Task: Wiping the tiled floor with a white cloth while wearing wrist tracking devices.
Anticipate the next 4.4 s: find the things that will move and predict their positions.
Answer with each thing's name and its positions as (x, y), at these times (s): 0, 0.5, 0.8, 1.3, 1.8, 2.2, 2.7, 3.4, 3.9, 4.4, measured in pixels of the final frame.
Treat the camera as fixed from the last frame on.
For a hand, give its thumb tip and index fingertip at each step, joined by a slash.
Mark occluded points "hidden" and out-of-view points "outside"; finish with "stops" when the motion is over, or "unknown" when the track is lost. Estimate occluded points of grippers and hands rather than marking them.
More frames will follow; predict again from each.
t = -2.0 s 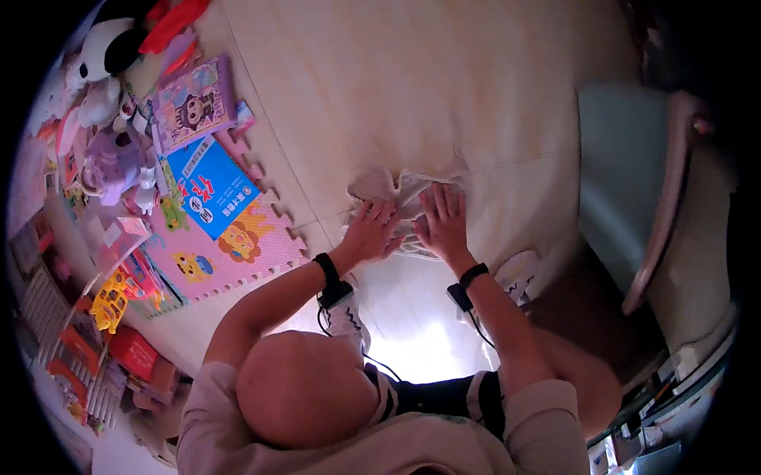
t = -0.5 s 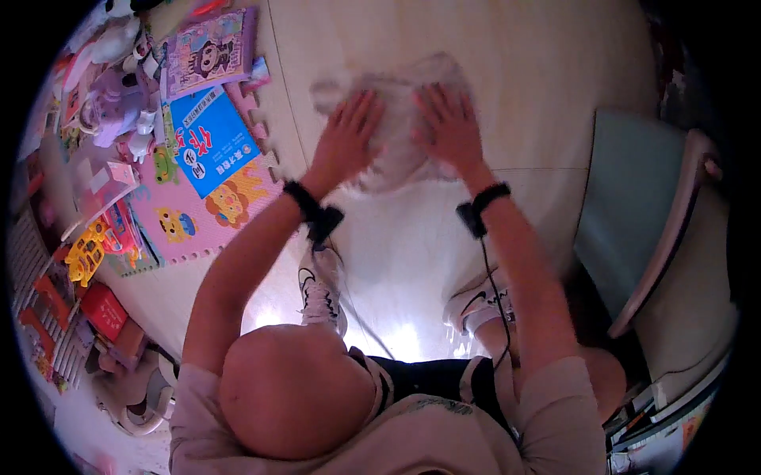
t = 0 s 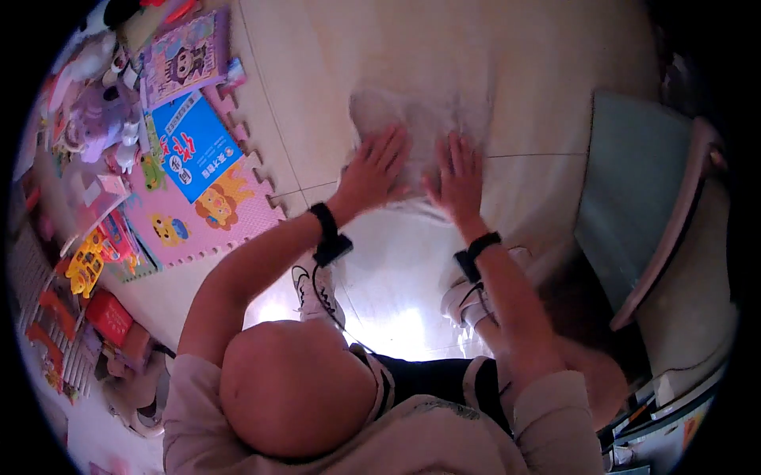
white cloth: (419, 148) (399, 135) (381, 104) (380, 104) (380, 105) (376, 124) (379, 181) (501, 97) (525, 148) (364, 210)
left hand: (409, 183)/(407, 138) (390, 160)/(385, 114) (377, 123)/(363, 76) unknown
right hand: (423, 170)/(438, 136) (398, 147)/(415, 111) (387, 107)/(401, 69) (388, 107)/(402, 70) (388, 107)/(401, 69) (385, 132)/(396, 94) (367, 191)/(372, 158) (521, 83)/(540, 62) (508, 132)/(539, 123) (342, 210)/(336, 182)

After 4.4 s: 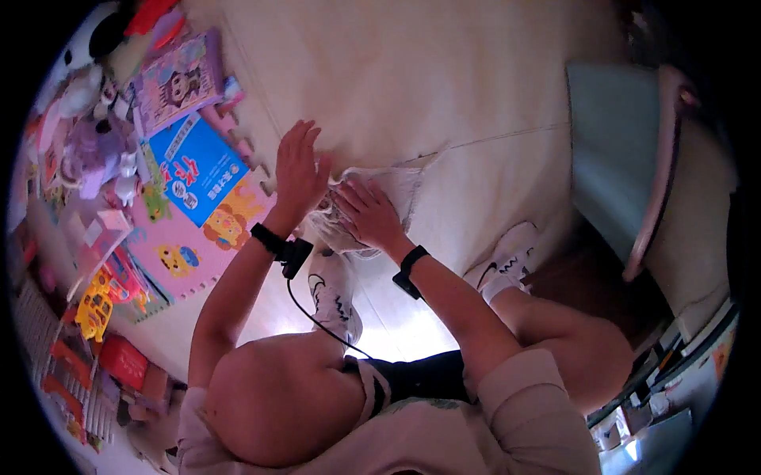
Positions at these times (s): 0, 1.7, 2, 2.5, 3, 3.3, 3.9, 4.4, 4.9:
white cloth: (365, 210) (394, 208) (506, 176) (489, 208) (428, 236) (480, 220) (426, 245) (449, 195) (387, 239)
left hand: (321, 152)/(312, 126) (382, 189)/(385, 182) (389, 194)/(389, 183) (417, 196)/(418, 186) (408, 202)/(409, 193) (413, 206)/(415, 197) (413, 210)/(415, 201) (382, 220)/(388, 209) (294, 264)/(287, 251)
right hand: (344, 215)/(334, 188) (399, 153)/(426, 124) (525, 168)/(548, 172) (478, 199)/(498, 201) (435, 218)/(461, 199) (485, 215)/(511, 211) (435, 227)/(459, 214) (414, 187)/(438, 161) (386, 208)/(399, 183)

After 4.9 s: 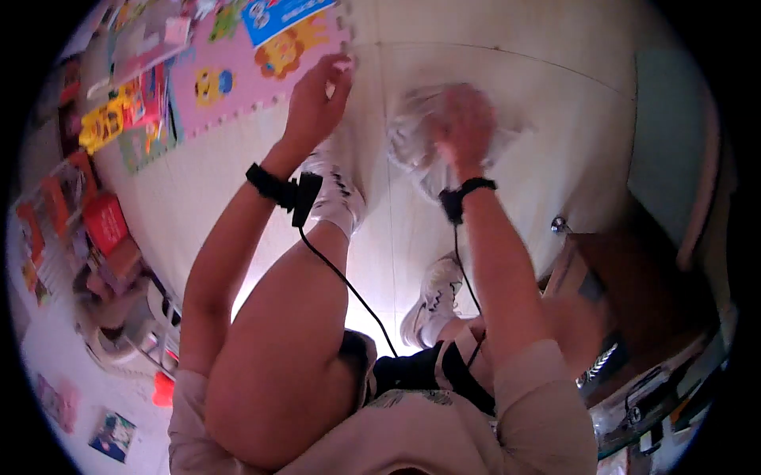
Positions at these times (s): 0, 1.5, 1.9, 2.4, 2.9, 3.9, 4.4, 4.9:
white cloth: (445, 138) (439, 127) (421, 150) (401, 187) (524, 179) (499, 218) (405, 204) (466, 189)
left hand: (353, 65)/(353, 51) (306, 149)/(303, 141) (316, 142)/(314, 134) (294, 162)/(290, 152) (364, 141)/(365, 131) (429, 172)/(430, 163) (407, 155)/(409, 147) (368, 137)/(367, 129)
right hand: (457, 105)/(481, 83) (445, 116)/(446, 87) (393, 175)/(392, 150) (399, 170)/(389, 142) (520, 178)/(544, 166) (506, 218)/(531, 216) (370, 190)/(389, 177) (477, 173)/(508, 163)

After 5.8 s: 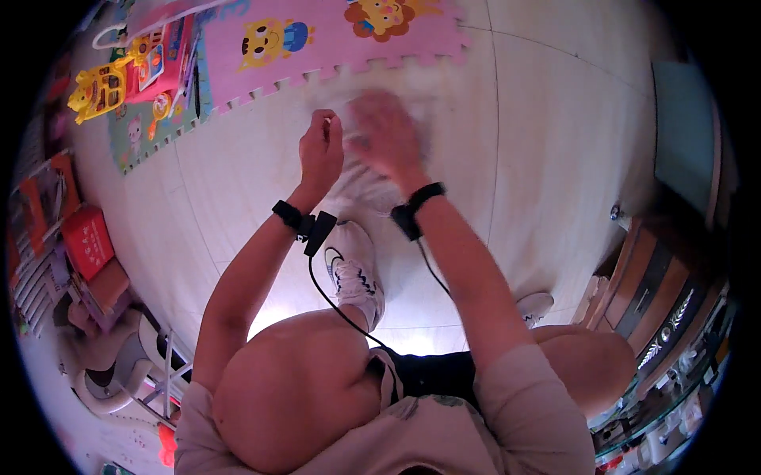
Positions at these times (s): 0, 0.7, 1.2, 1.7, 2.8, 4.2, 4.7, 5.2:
white cloth: (383, 152) (546, 180) (410, 181) (557, 174) (390, 224) (401, 158) (399, 172) (394, 194)
left hand: (340, 113)/(337, 112) (364, 95)/(360, 93) (365, 106)/(361, 104) (367, 170)/(367, 162) (379, 222)/(379, 186) (393, 155)/(396, 117) (382, 168)/(380, 135) (394, 211)/(392, 177)
right hand: (373, 123)/(383, 89) (525, 140)/(553, 132) (402, 168)/(406, 133) (546, 160)/(567, 142) (400, 196)/(408, 167) (403, 143)/(413, 108) (396, 159)/(407, 116) (393, 194)/(396, 165)

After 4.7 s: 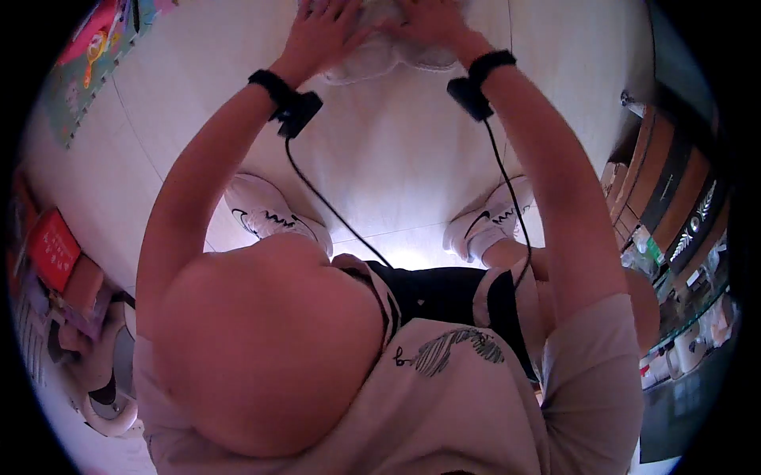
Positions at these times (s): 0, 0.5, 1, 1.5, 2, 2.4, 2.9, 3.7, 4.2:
white cloth: (388, 38) (386, 60) outside (260, 21) (180, 92) (203, 59) (241, 48) (234, 26) (276, 73)
left hand: (367, 34)/outside (390, 79)/(381, 40) outside (241, 17)/outside (175, 96)/(153, 86) (198, 57)/(177, 44) (248, 45)/(236, 18) (224, 24)/(210, 4) (283, 96)/(266, 66)
right hand: (382, 26)/outside (384, 62)/(385, 27) outside (245, 8)/outside (167, 92)/(154, 75) (194, 50)/(180, 25) (245, 33)/(233, 5) (222, 10)/outside (287, 89)/(280, 51)

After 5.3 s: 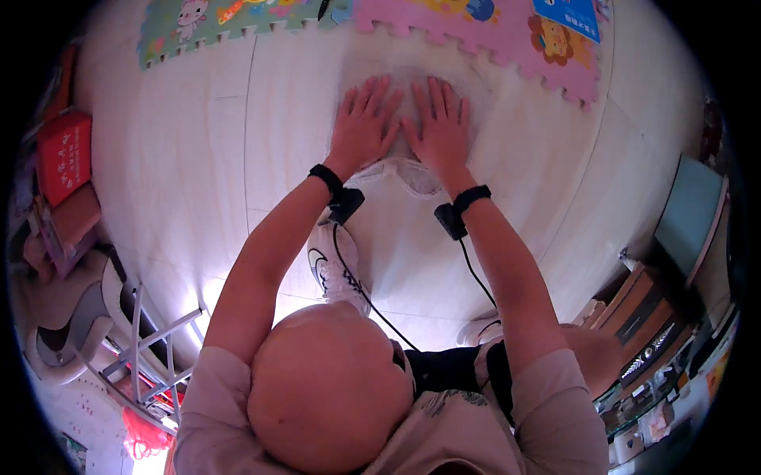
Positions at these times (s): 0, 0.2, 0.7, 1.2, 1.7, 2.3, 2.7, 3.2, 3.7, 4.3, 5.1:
white cloth: (407, 126) (417, 168) (444, 169) (455, 148) (430, 212) (386, 100) (395, 127) (419, 209) (449, 116) (449, 159) (445, 191)
left hand: (396, 125)/(400, 93) (403, 176)/(408, 144) (431, 148)/(443, 116) (435, 160)/(443, 128) (419, 199)/(431, 166) (386, 81)/(387, 47) (390, 123)/(389, 87) (407, 214)/(415, 179) (441, 94)/(444, 59) (437, 155)/(436, 120) (410, 91)/(424, 87)
right hand: (405, 122)/(416, 89) (411, 174)/(426, 143) (440, 140)/(456, 109) (443, 152)/(460, 121) (428, 190)/(445, 161) (391, 74)/(402, 41) (396, 117)/(407, 82) (415, 205)/(428, 176) (446, 87)/(464, 56) (445, 147)/(469, 116) (454, 144)/(459, 128)

